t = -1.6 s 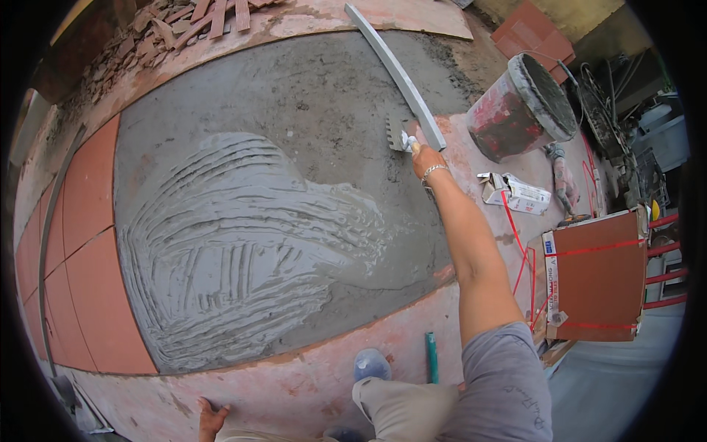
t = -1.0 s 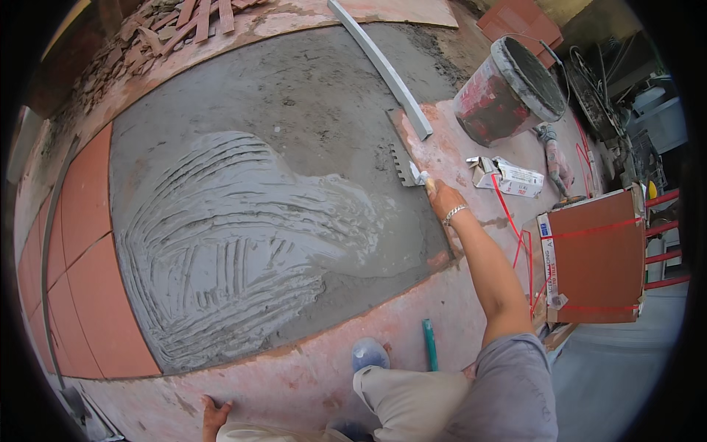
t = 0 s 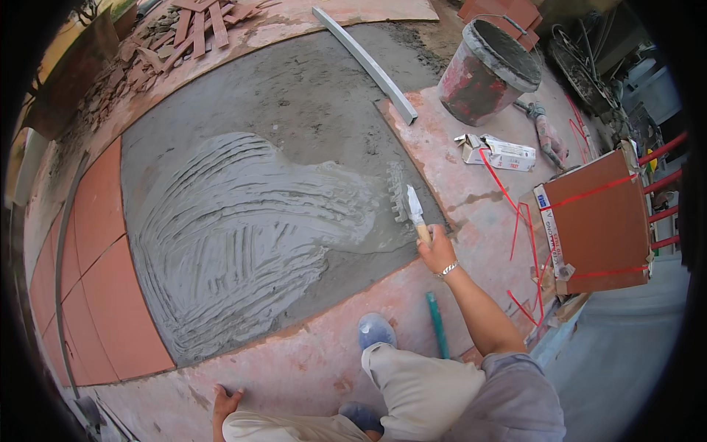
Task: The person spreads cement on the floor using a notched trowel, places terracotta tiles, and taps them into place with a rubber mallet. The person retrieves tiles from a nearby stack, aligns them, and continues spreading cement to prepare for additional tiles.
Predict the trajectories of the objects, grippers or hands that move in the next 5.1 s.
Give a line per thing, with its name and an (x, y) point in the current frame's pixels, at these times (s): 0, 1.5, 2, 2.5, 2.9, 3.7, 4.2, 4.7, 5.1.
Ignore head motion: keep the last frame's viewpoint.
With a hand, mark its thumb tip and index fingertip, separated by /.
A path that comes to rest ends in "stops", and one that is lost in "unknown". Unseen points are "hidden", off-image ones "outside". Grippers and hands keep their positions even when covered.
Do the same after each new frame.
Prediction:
notched trowel with wooden handle: (413, 207) (409, 186) (376, 187) (179, 229) (198, 224) (401, 203) (405, 216) (360, 222) (339, 268)
right hand: (420, 240)/(429, 225) (412, 202)/(419, 207) (387, 218)/(399, 212) (191, 253)/(198, 253) (202, 252)/(208, 252) (385, 228)/(389, 230) (419, 248)/(423, 235) (390, 251)/(387, 238) (374, 276)/(366, 267)

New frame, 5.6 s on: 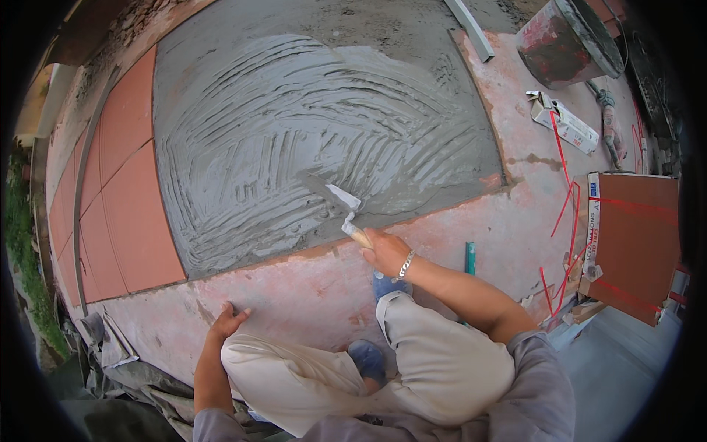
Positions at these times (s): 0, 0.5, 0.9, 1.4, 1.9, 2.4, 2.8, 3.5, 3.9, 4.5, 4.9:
notched trowel with wooden handle: (346, 206) (440, 189) (488, 178) (492, 172) (496, 168) (498, 167) (490, 167) (291, 137) (407, 70) (251, 128) (391, 62)
right hand: (367, 251)/(370, 236) (435, 236)/(444, 229) (476, 217)/(484, 213) (481, 208)/(490, 205) (483, 204)/(494, 203) (484, 204)/(494, 203) (466, 198)/(476, 199) (309, 169)/(317, 161) (405, 95)/(414, 95) (263, 157)/(271, 150) (391, 89)/(399, 86)

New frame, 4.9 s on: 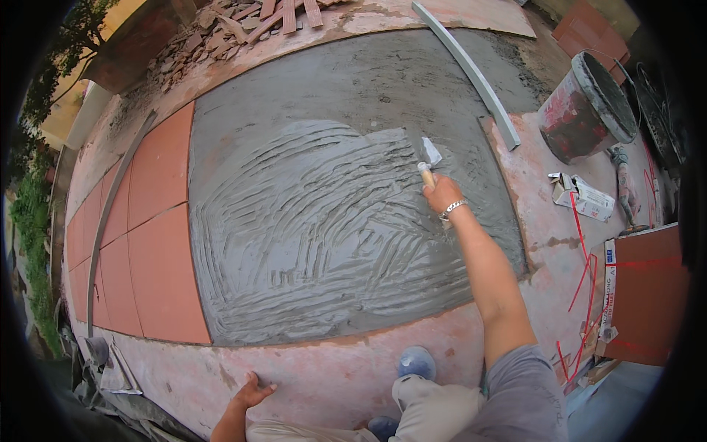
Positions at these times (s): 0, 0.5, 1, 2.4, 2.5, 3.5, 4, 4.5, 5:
notched trowel with wooden handle: (426, 158) (372, 244) (473, 153) (460, 144) (427, 149) (461, 136) (481, 139) (490, 157) (444, 213)
right hand: (425, 186)/(432, 181) (403, 277)/(403, 265) (477, 184)/(481, 174) (450, 173)/(457, 168) (425, 182)/(432, 175) (460, 164)/(466, 156) (481, 170)/(488, 161) (488, 198)/(495, 183) (459, 251)/(462, 231)

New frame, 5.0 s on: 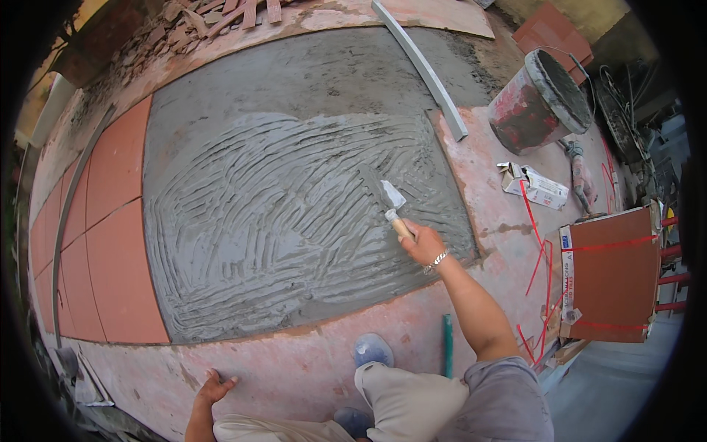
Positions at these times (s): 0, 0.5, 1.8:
notched trowel with wooden handle: (390, 201) (445, 174) (338, 282)
right hand: (406, 238)/(409, 218) (444, 203)/(450, 189) (358, 329)/(355, 301)

